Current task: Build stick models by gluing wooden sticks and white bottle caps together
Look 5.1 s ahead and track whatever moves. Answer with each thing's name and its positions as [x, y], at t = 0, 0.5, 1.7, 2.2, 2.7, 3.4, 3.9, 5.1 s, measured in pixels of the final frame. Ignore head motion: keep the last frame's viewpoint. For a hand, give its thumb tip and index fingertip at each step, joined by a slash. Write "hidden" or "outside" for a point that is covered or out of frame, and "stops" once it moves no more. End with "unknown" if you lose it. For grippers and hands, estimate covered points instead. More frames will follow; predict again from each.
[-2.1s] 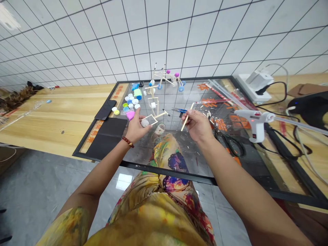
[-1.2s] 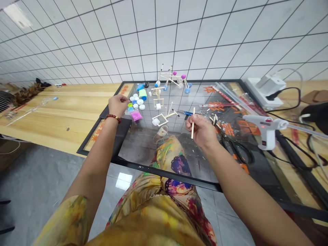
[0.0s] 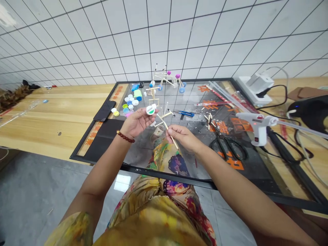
wooden stick: [171, 135] [171, 134] [165, 132] [165, 133] [176, 127] [184, 114] [193, 112] [190, 110]
square stick model with white cap: [162, 119] [162, 119] [162, 119] [162, 119] [162, 119] [162, 119] [163, 119] [166, 101]
white bottle cap with green print: [151, 109] [152, 127] hidden hidden hidden hidden hidden hidden
white bottle cap: hidden hidden hidden hidden [162, 108] [183, 145] [181, 143] [181, 143]
left hand: [147, 107]/[152, 110] [157, 133]/[156, 126] [132, 107]/[128, 100] [130, 106]/[129, 107] [167, 106]/[165, 113] [179, 144]/[176, 146] [160, 128]/[154, 108] [163, 107]/[151, 95]
right hand: [167, 130]/[168, 138] [167, 133]/[169, 137] [162, 135]/[166, 139] [161, 135]/[165, 137] [174, 120]/[172, 125] [182, 115]/[184, 121] [191, 109]/[191, 116] [189, 110]/[187, 117]

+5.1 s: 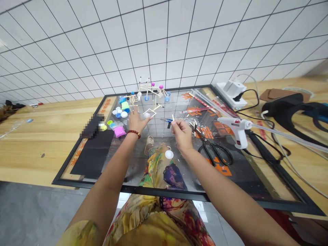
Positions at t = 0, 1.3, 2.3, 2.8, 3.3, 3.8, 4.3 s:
wooden stick: [174, 120] [162, 124] [153, 138] [143, 128] [150, 130] [137, 122] [147, 128]
left hand: [150, 118]/[137, 107] [167, 124]/[172, 126] [164, 139]/[167, 144] [140, 115]/[146, 116] [151, 119]/[151, 120] [137, 113]/[139, 114] [153, 130]/[151, 129]
right hand: [172, 120]/[172, 126] [164, 127]/[163, 134] [233, 92]/[225, 114] unknown

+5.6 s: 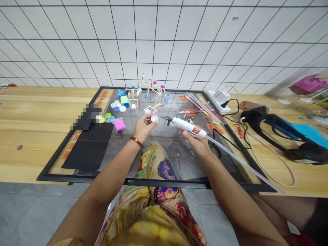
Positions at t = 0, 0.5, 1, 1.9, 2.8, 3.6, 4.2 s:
white bottle cap: [154, 119] [159, 123] [160, 125] stops
white hot glue gun: [189, 128] [181, 131] [178, 132] stops
left hand: [160, 122]/[155, 116] [162, 127]/[160, 119] [163, 128]/[162, 122] stops
right hand: [181, 132]/[183, 134] [174, 136]/[182, 139] [172, 136]/[178, 140] [171, 137]/[177, 140] stops

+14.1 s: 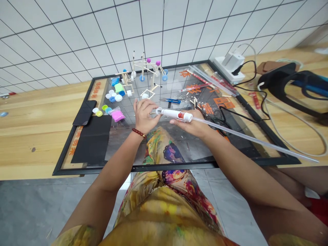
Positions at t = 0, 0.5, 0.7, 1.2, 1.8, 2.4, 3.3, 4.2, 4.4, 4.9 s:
right hand: [169, 121]/[179, 124] [169, 121]/[178, 124] [169, 121]/[176, 122] [169, 122]/[177, 124] [168, 123]/[178, 125] [170, 121]/[172, 120] [169, 122]/[177, 124] [168, 121]/[179, 124] [169, 122]/[181, 125] [168, 122]/[177, 124]

